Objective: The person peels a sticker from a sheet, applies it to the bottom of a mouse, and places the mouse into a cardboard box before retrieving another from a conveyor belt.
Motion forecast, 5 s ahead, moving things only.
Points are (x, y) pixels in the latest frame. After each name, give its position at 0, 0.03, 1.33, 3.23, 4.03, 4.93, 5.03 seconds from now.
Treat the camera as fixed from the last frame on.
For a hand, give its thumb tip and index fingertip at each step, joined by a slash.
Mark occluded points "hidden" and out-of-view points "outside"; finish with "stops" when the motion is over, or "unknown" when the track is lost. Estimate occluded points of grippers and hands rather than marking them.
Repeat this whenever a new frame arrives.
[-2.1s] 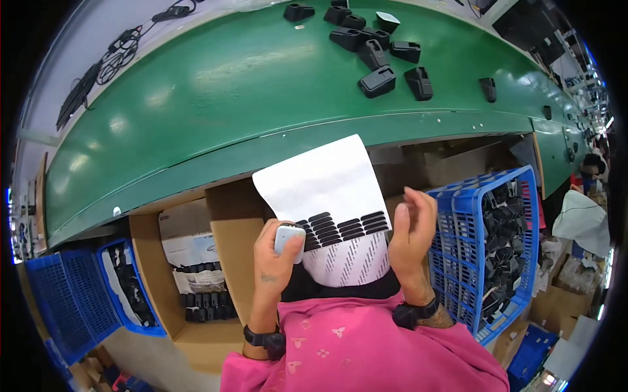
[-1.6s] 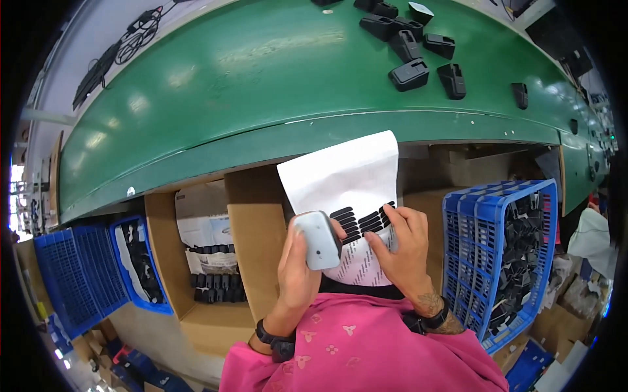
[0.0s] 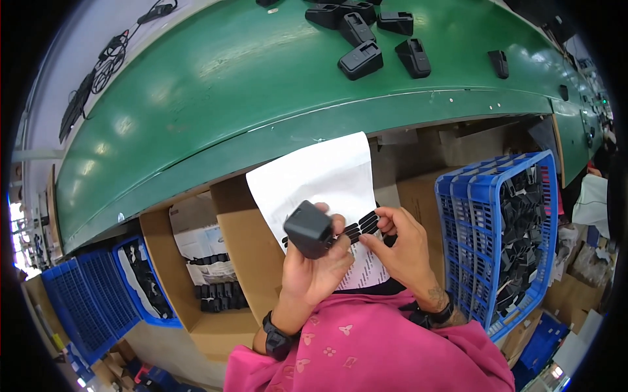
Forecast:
black mouse-like device with grey base: (309, 229) (305, 229) (341, 229) (352, 253) (351, 249) (329, 299) (293, 277)
black strip sticker: hidden hidden (373, 226) hidden (352, 244) hidden hidden
left hand: (292, 224)/(322, 208) (293, 222)/(321, 206) (349, 231)/(329, 203) (360, 259)/(358, 232) (358, 255)/(354, 227) (338, 314)/(333, 278) (306, 291)/(297, 259)
right hand: (368, 239)/(380, 213) (367, 239)/(380, 213) (383, 229)/(386, 226) unknown

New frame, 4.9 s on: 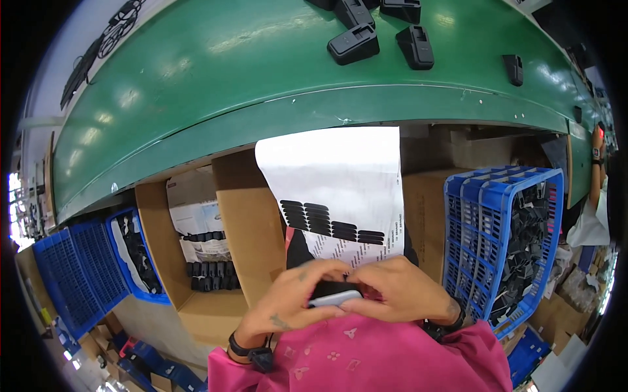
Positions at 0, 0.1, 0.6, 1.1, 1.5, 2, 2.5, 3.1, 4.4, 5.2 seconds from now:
black mouse-like device with grey base: (335, 294) (299, 267) (318, 248) (281, 252) (339, 235) (361, 257) (361, 257) (359, 256) (229, 257) hidden
white sheet of black stickers: (339, 194) (339, 194) (350, 188) (351, 196) (358, 198) stops
black strip sticker: hidden hidden hidden hidden (382, 221) (365, 251) (363, 253) (360, 254) hidden hidden
left hand: (343, 310)/(341, 271) (312, 284)/(305, 248) (328, 258)/(324, 231) (293, 255)/(278, 226) (345, 243)/(336, 211) (370, 272)/(356, 228) (373, 271)/(357, 229) (370, 271)/(356, 228) (240, 260)/(228, 254) (219, 249)/(219, 252)
right hand: (357, 300)/(356, 281) (352, 277)/(354, 257) (362, 227)/(368, 206) (370, 232)/(370, 229) (398, 230)/(398, 228) (386, 251)/(387, 250) (382, 252)/(384, 252) (377, 251)/(381, 249) (492, 92)/(482, 96) (468, 95)/(482, 101)

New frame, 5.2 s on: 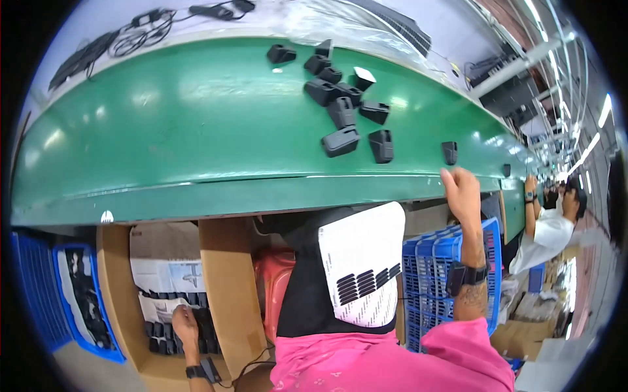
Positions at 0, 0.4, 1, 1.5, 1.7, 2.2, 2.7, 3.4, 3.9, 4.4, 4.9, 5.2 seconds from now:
black mouse-like device with grey base: (341, 142) (345, 143) (372, 261) (359, 259) (360, 259) (367, 259) (385, 281) (383, 282) (379, 282) (377, 282) stops
white sheet of black stickers: (363, 263) (363, 263) (363, 263) (364, 245) (367, 245) (374, 237) stops
black strip sticker: hidden hidden hidden (372, 278) (375, 276) (405, 279) (395, 276) (389, 277) (385, 277) stops
left hand: (189, 308)/(188, 311) (280, 277)/(270, 259) (386, 260)/(377, 235) (374, 264)/(365, 232) (374, 265)/(365, 232) (378, 266)/(376, 235) (395, 286)/(391, 257) (392, 286)/(390, 257) (389, 286)/(387, 259) unknown
right hand: (435, 177)/(443, 180) (357, 156)/(358, 134) (392, 273)/(395, 260) (381, 281)/(384, 278) (382, 281)/(386, 276) (413, 282)/(416, 281) (409, 274)/(408, 274) (403, 276)/(406, 276) (397, 277)/(400, 276) stops

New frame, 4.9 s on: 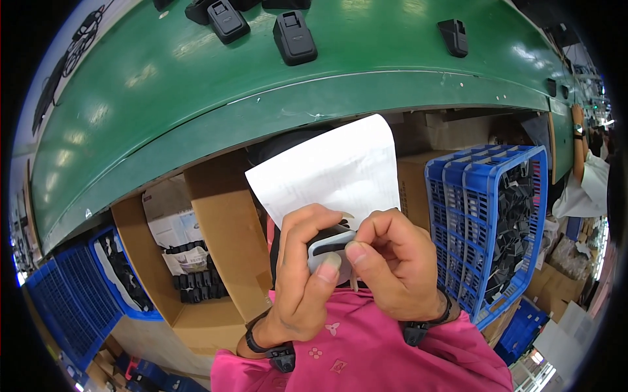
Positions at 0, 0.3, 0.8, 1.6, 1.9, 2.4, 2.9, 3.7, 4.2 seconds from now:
black mouse-like device with grey base: (331, 250) (332, 250) (335, 254) (334, 255) (331, 254) (332, 251) (321, 257) (273, 266) (281, 259)
white sheet of black stickers: (329, 178) (329, 178) (329, 178) (329, 178) (329, 178) (329, 178) (329, 178) (328, 191) (346, 191)
black strip sticker: (330, 248) (334, 246) (334, 251) (334, 252) (331, 250) (332, 247) (316, 242) (293, 289) hidden
left hand: (337, 267)/(333, 218) (337, 265)/(334, 217) (340, 271)/(341, 227) (338, 267)/(340, 225) (336, 264)/(335, 225) (337, 261)/(336, 224) (314, 259)/(319, 219) (282, 272)/(271, 238) (294, 271)/(284, 236)
right hand: (355, 246)/(362, 243) (358, 249)/(365, 248) (356, 252)/(366, 250) (356, 253)/(362, 249) (352, 251)/(360, 247) (351, 248)/(359, 243) (375, 241)/(378, 244) (341, 237)/(346, 207) (312, 241)/(311, 223)

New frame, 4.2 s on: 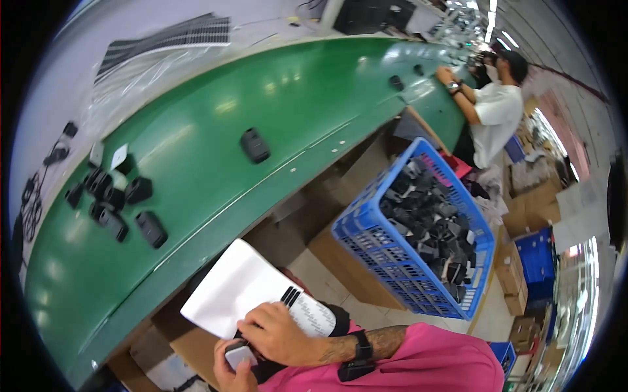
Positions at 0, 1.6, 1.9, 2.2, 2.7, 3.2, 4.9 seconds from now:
black mouse-like device with grey base: (240, 356) (263, 355) (241, 364) (263, 368) (262, 361) (256, 352) (264, 348)
black strip sticker: hidden (262, 354) (266, 335) (267, 331) (266, 318) (265, 338) (260, 347)
left hand: (251, 360)/(236, 340) (278, 359)/(250, 335) (256, 366)/(240, 340) (276, 378)/(263, 337) (274, 368)/(257, 328) (264, 357)/(246, 332) (280, 349)/(252, 329)
right hand: (252, 336)/(244, 324) (273, 351)/(282, 344) (275, 337)/(280, 332) (281, 328)/(283, 321) (274, 316)/(270, 303) (274, 326)/(277, 325) (269, 339)/(274, 335)

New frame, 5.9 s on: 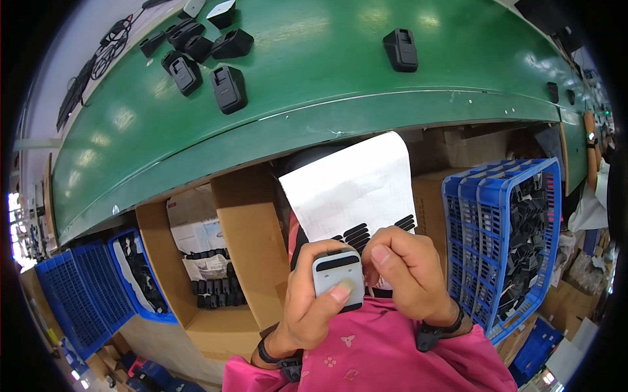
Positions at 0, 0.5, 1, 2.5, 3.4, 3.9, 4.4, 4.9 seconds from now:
black mouse-like device with grey base: (339, 280) (229, 245) (223, 272) hidden hidden hidden hidden hidden
black mouse-like device with grey base: (229, 89) (229, 89) (229, 89) (229, 89) (229, 89) (244, 152) (347, 216) (353, 217)
black mouse-like device with grey base: (152, 43) (152, 43) (152, 43) (212, 2) outside hidden hidden hidden
left hand: (344, 285)/(339, 245) (216, 251)/(222, 231) (231, 275)/(225, 273) (213, 1)/(213, 3) (349, 44)/(331, 23) (271, 137)/(280, 106) (368, 228)/(352, 183) (366, 223)/(357, 185)
right hand: (377, 248)/(373, 262) (446, 133)/(438, 147) (468, 95)/(452, 102) (447, 123)/(434, 124) (434, 140)/(426, 141) (394, 228)/(404, 214) (392, 242)/(398, 230) (423, 247)/(427, 244)

